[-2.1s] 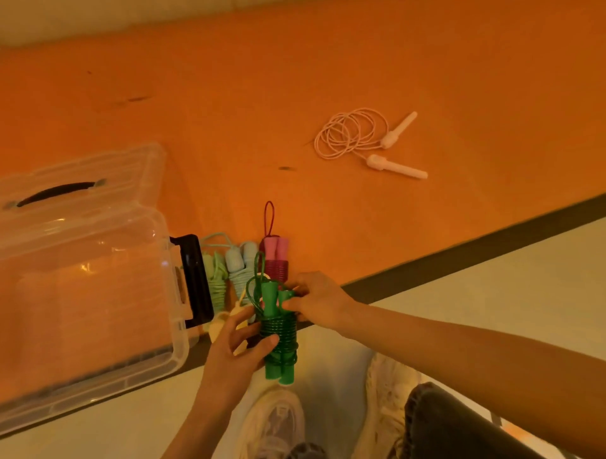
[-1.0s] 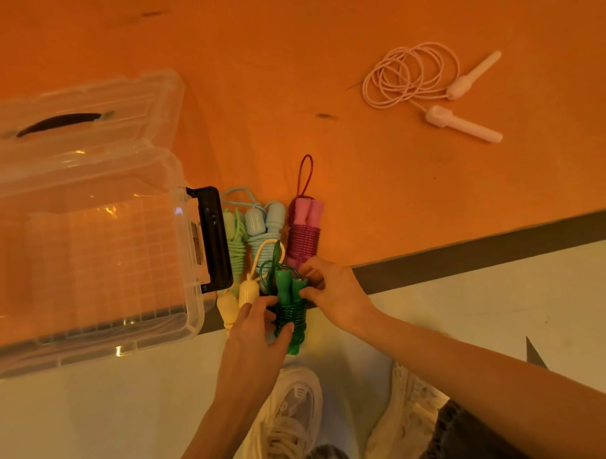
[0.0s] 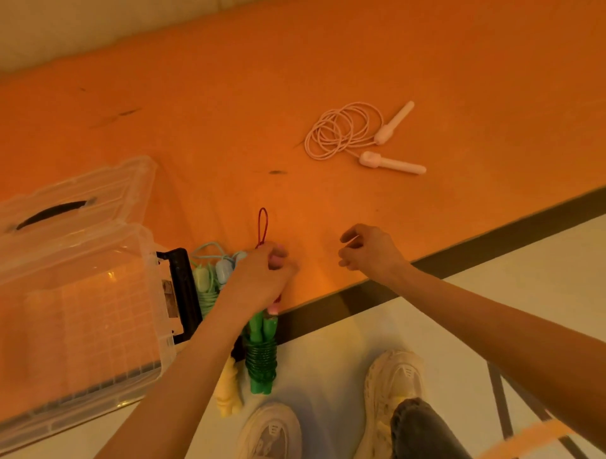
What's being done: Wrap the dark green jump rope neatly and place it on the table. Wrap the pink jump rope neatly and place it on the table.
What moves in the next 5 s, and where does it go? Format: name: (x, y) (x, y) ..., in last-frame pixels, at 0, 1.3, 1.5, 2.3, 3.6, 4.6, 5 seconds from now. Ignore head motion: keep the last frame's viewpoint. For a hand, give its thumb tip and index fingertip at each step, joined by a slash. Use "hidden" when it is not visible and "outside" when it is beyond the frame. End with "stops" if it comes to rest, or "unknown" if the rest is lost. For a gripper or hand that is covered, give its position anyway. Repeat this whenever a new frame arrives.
light pink jump rope: (361, 141) (355, 155) (339, 193) (332, 225) (337, 304) (416, 365) (382, 250)
left hand: (300, 260)/(292, 254) (355, 194)/(336, 193) (347, 209)/(337, 194) (335, 237)/(327, 229) (392, 385)/(353, 359) unknown
right hand: (340, 250)/(340, 243) (364, 228)/(364, 225) (342, 270)/(338, 265) (353, 234)/(348, 228) (529, 172)/(466, 169) unknown

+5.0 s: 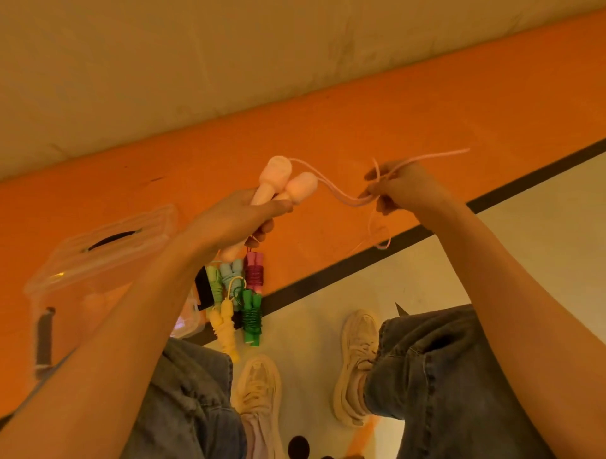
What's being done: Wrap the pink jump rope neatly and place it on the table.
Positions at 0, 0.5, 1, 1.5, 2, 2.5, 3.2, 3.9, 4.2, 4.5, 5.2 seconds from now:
light pink jump rope: (279, 191) (309, 195) (308, 208) (317, 202) (302, 197) (304, 190) (307, 185) (303, 175) (307, 176) (306, 184) (302, 177)
left hand: (292, 202)/(291, 209) (329, 208)/(318, 219) (323, 233)/(322, 230) (322, 196)/(339, 223) (317, 220)/(308, 205) (321, 205)/(308, 193) (322, 197)/(307, 181) (320, 191)/(310, 171) (327, 200)/(317, 179) (323, 206)/(308, 180) (315, 188)/(305, 175)
right hand: (371, 188)/(366, 181) (404, 177)/(402, 183) (335, 202)/(321, 169) (346, 167)/(340, 163) (338, 182)/(328, 156) (338, 181)/(327, 150) (350, 176)/(342, 164) (350, 152)/(337, 150) (353, 147)/(334, 147) (347, 161)/(334, 159) (350, 146)/(335, 145)

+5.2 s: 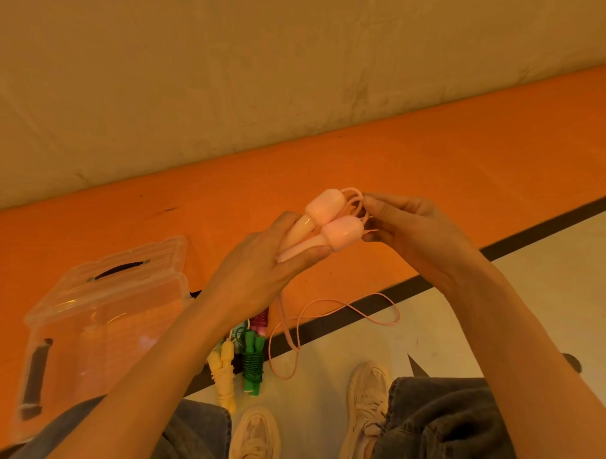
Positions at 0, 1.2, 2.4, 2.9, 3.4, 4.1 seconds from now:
light pink jump rope: (314, 233) (322, 222) (302, 214) (308, 218) (307, 235) (343, 300)
left hand: (329, 249)/(318, 231) (320, 249)/(324, 204) (306, 233)/(306, 194) (306, 229)/(314, 200) (307, 260)/(301, 208) (343, 321)/(332, 226)
right hand: (366, 203)/(351, 201) (372, 192)/(360, 190) (304, 253)/(294, 262) (310, 240)/(295, 240) (323, 264)/(319, 248) (326, 241)/(333, 232)

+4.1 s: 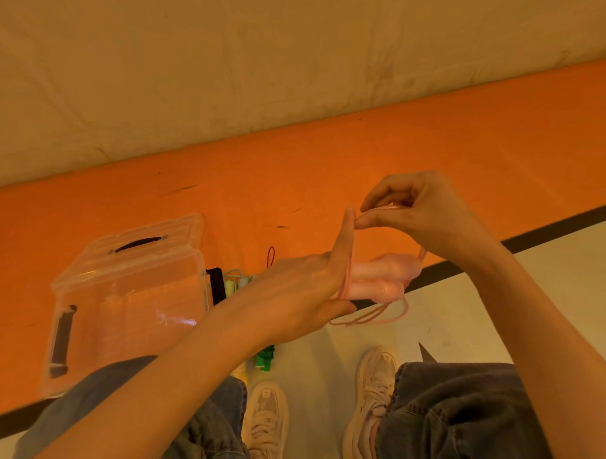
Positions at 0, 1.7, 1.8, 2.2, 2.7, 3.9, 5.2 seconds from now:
light pink jump rope: (367, 281) (394, 216) (381, 203) (329, 187) (339, 216) (348, 271) (346, 263)
right hand: (352, 220)/(359, 212) (357, 251)/(346, 244) (360, 254)/(347, 249) (366, 267)/(354, 271) (339, 279)/(329, 286) (349, 217)/(349, 209) (362, 218)/(367, 209)

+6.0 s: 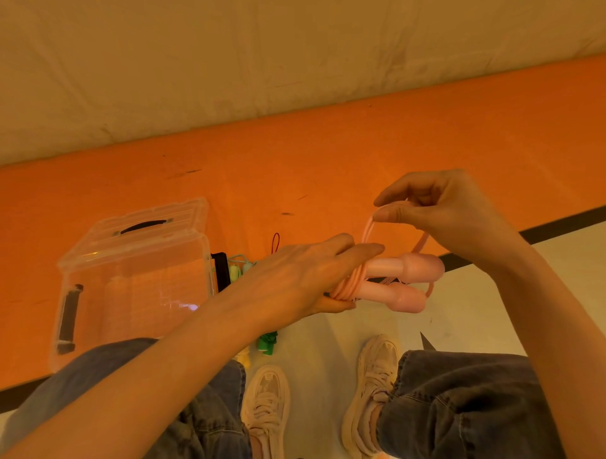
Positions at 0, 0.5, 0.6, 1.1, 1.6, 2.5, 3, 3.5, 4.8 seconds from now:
light pink jump rope: (377, 279) (389, 278) (387, 267) (347, 208) (333, 198) (326, 217) (313, 215) (346, 259) hidden
left hand: (360, 300)/(386, 242) (370, 300)/(381, 248) (370, 293)/(379, 234) (353, 249)/(337, 188) (336, 234)/(325, 165) (333, 246)/(309, 207) (314, 239)/(296, 209) (348, 279)/(346, 190) unknown
right hand: (376, 213)/(372, 201) (379, 226)/(378, 220) (383, 228)/(380, 220) (370, 253)/(362, 253) (353, 231)/(343, 251) (322, 237)/(335, 268) (364, 219)/(365, 207) (351, 201)/(355, 197) unknown

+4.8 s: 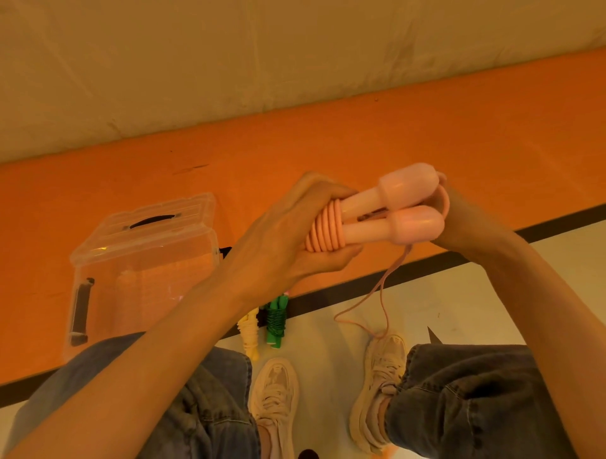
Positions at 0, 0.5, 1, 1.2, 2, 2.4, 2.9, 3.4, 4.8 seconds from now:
light pink jump rope: hidden (348, 199) (335, 203) (343, 210) (342, 220) (337, 225) (353, 255) (372, 273) (327, 198)

